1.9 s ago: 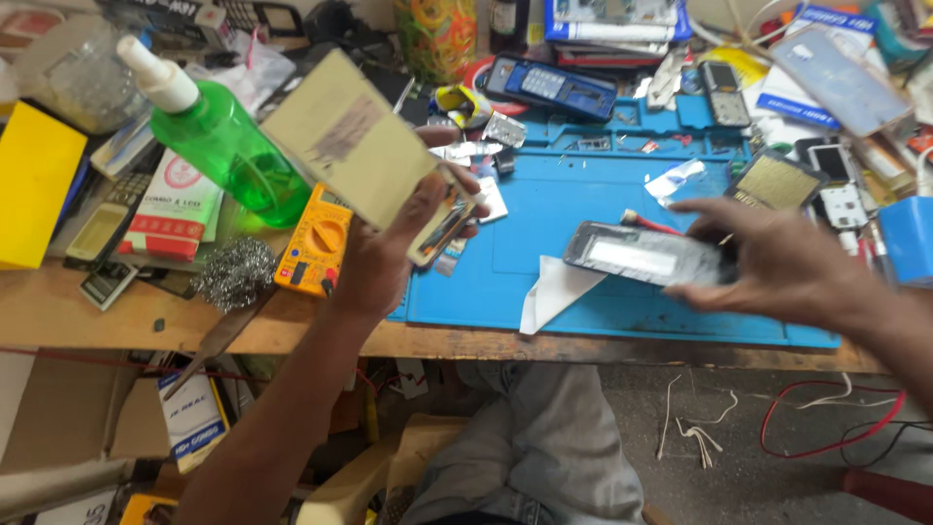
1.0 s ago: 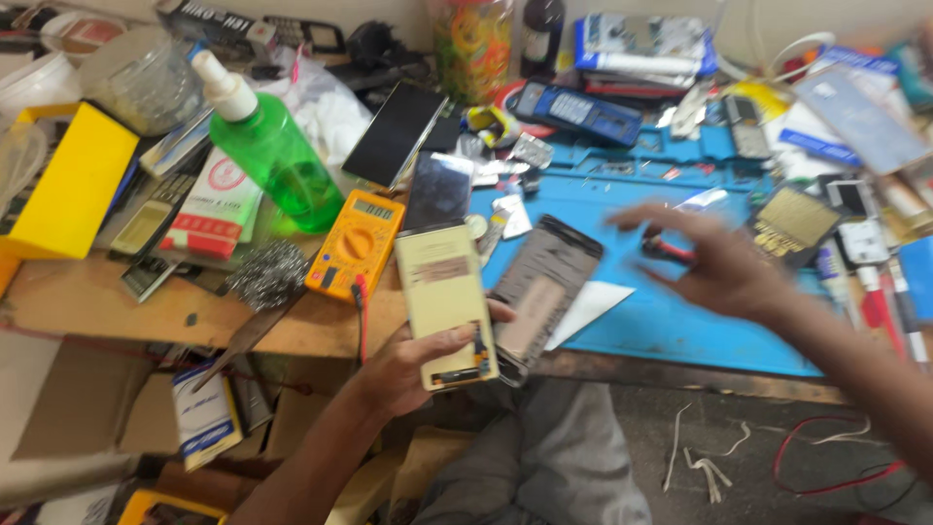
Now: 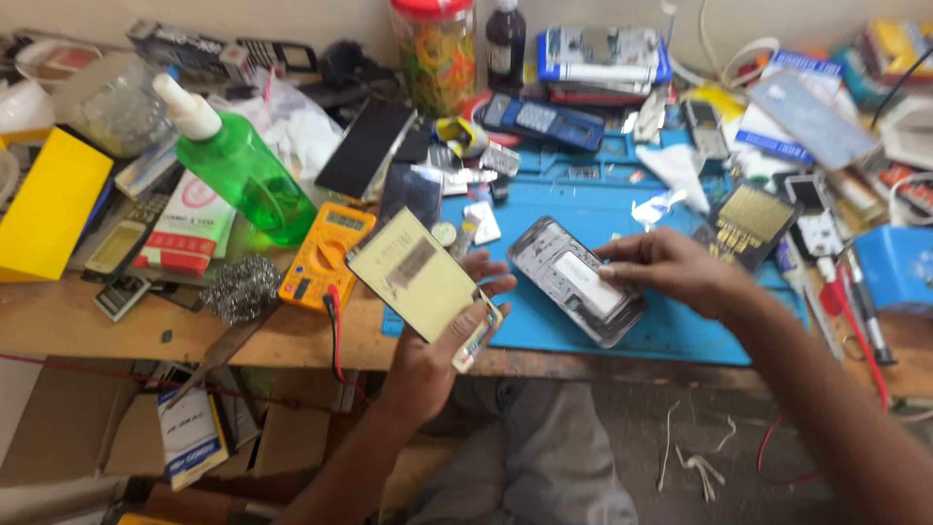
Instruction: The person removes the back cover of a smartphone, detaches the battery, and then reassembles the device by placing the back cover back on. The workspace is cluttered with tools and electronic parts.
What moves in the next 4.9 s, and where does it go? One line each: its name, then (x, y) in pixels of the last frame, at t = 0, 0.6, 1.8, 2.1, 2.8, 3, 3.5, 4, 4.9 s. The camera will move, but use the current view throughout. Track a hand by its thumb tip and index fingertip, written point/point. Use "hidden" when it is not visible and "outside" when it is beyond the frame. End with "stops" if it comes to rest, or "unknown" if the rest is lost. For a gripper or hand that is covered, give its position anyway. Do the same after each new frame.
black phone display panel with cream backing: (423, 284) (543, 259) (622, 236) (633, 231) (618, 253) (605, 257) (583, 263) stops
opened smartphone body: (579, 281) (574, 280) (574, 280) (574, 280) (574, 280) (547, 278) (530, 277) stops
left hand: (480, 307)/(479, 253) (486, 295)/(529, 251) (594, 279)/(593, 256) (605, 257)/(595, 255) (498, 308)/(516, 269) (519, 317)/(552, 289) (534, 339)/(564, 295) (526, 332)/(571, 295) (541, 330)/(566, 306)
right hand: (602, 276)/(583, 262) (556, 343)/(571, 301) (598, 322)/(632, 240) (605, 307)/(665, 234) (614, 335)/(647, 250) (613, 334)/(636, 247) (610, 332)/(617, 241) stops

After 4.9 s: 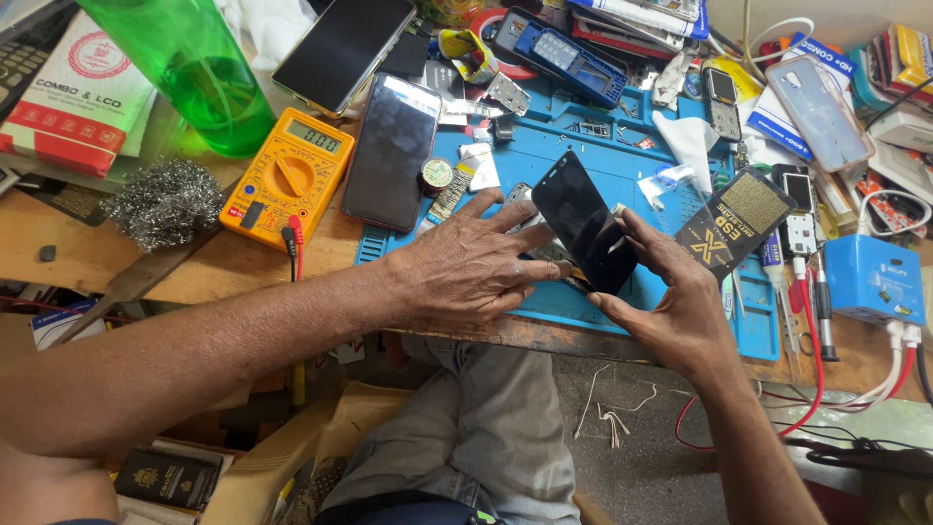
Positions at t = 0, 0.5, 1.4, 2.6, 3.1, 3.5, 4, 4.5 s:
left hand: (527, 293)/(556, 271) (515, 286)/(559, 259) (508, 292)/(557, 268) (511, 285)/(561, 261) (510, 292)/(567, 266) (511, 286)/(573, 265) (501, 290)/(563, 262) (499, 287)/(569, 260)
right hand: (593, 300)/(626, 207) (591, 302)/(628, 206) (592, 303)/(625, 206) (590, 303)/(626, 205) (591, 300)/(637, 208) (591, 301)/(645, 212) (591, 301)/(645, 209) (594, 304)/(642, 204)

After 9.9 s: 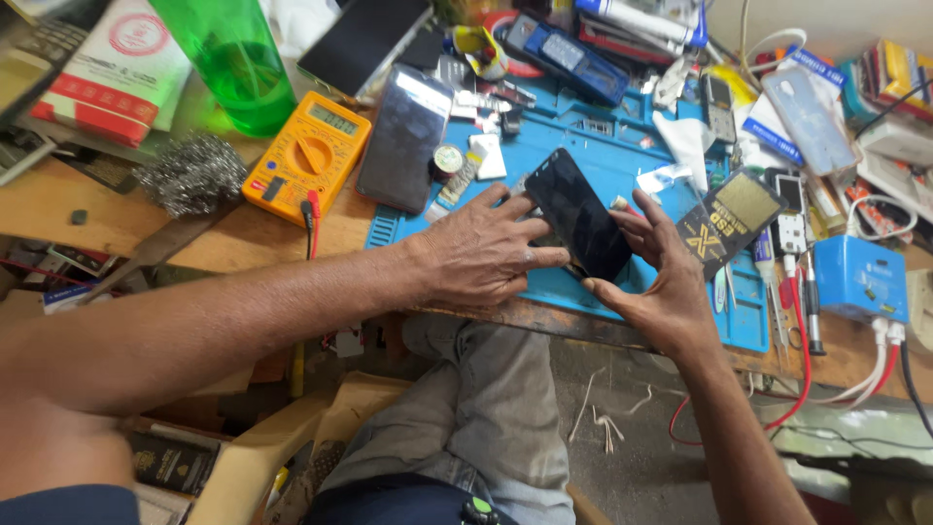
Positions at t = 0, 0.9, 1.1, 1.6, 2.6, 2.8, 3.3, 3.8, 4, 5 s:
black phone display panel with cream backing: (579, 217) (562, 231) (564, 232) (577, 186) (596, 200) (611, 199) (615, 199) (605, 197) (613, 201) (594, 180)
opened smartphone body: (548, 236) (556, 235) (559, 237) (576, 190) (592, 203) (607, 201) (611, 202) (601, 200) (606, 203) (593, 183)
left hand: (519, 279)/(559, 258) (483, 253)/(469, 194) (491, 224)/(482, 193) (511, 94)/(611, 112) (576, 95)/(660, 135) (594, 89)/(664, 130) (582, 140)/(649, 152) (576, 133)/(648, 139) (582, 147)/(640, 147) (560, 87)/(637, 98)
right hand: (587, 288)/(638, 191) (574, 285)/(598, 208) (571, 283)/(606, 207) (588, 237)/(638, 187) (568, 252)/(614, 204) (604, 246)/(620, 204) (615, 249)/(624, 206) (599, 247)/(623, 205) (631, 244)/(622, 201) (658, 193)/(637, 152)

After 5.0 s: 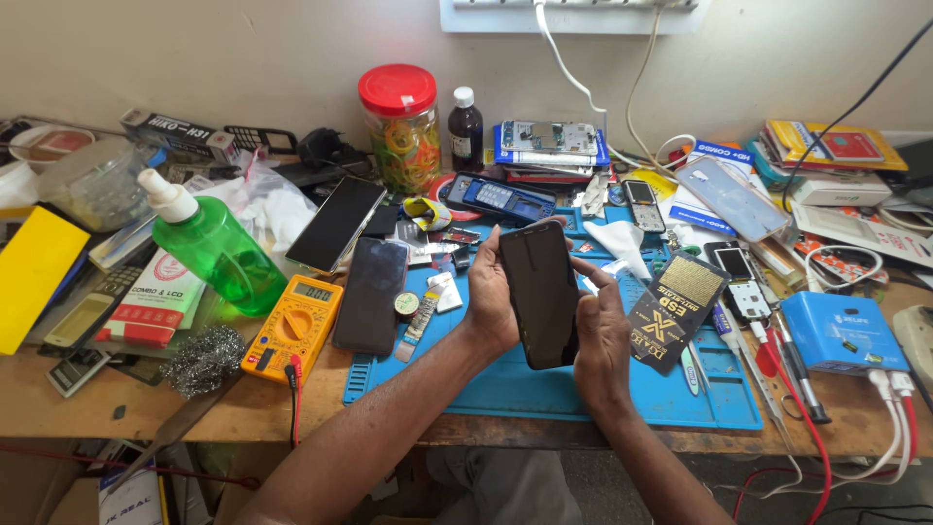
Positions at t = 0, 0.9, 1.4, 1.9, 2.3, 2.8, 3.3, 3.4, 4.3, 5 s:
black phone display panel with cream backing: (541, 295) (564, 297) (556, 301) stops
opened smartphone body: (541, 298) (561, 300) (556, 304) stops
left hand: (494, 226)/(559, 222) (519, 253)/(576, 236) (517, 254)/(570, 227) (517, 250)/(559, 219) (517, 253)/(560, 223) stops
right hand: (587, 300)/(573, 263) (651, 290)/(592, 266) (629, 306)/(590, 275) (621, 305)/(589, 279) (621, 309)/(590, 283) stops

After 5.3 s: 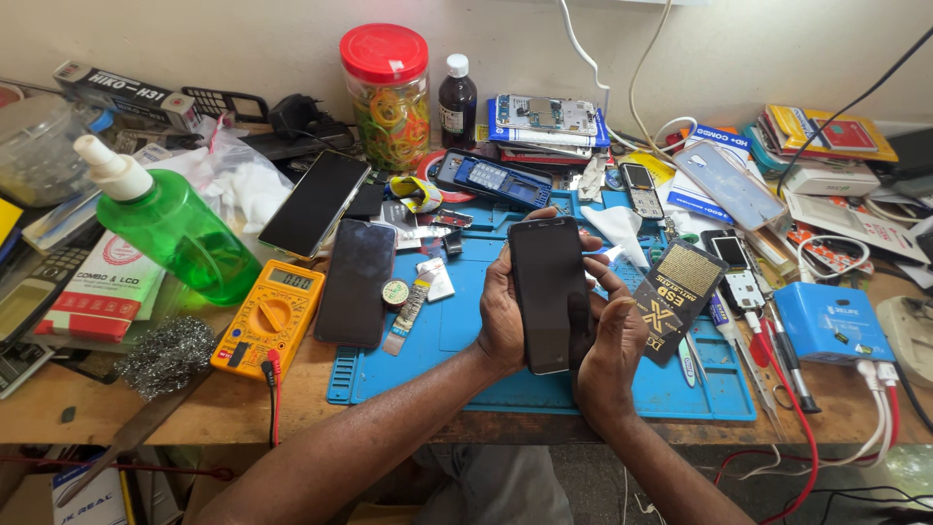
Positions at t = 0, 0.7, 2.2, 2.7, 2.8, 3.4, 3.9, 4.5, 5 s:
black phone display panel with cream backing: (550, 295) (550, 294) (553, 283) (551, 270) (549, 272) (538, 271) (538, 273) (562, 283) (597, 299)
opened smartphone body: (550, 298) (550, 297) (553, 286) (549, 270) (547, 272) (537, 274) (514, 266) (559, 270) (537, 261)
left hand: (515, 244)/(557, 211) (516, 246)/(557, 212) (507, 219)/(564, 203) (537, 213)/(560, 199) (531, 211)/(554, 202) (480, 205)/(559, 210) (486, 224)/(554, 233) (555, 278)/(585, 219) (499, 236)/(546, 195)
right hand: (625, 303)/(586, 264) (622, 303)/(584, 267) (638, 291)/(598, 254) (558, 280)/(557, 260) (559, 279)/(557, 259) (550, 307)/(550, 276) (517, 347)/(565, 281) (526, 342)/(574, 272) (532, 341)/(594, 282)

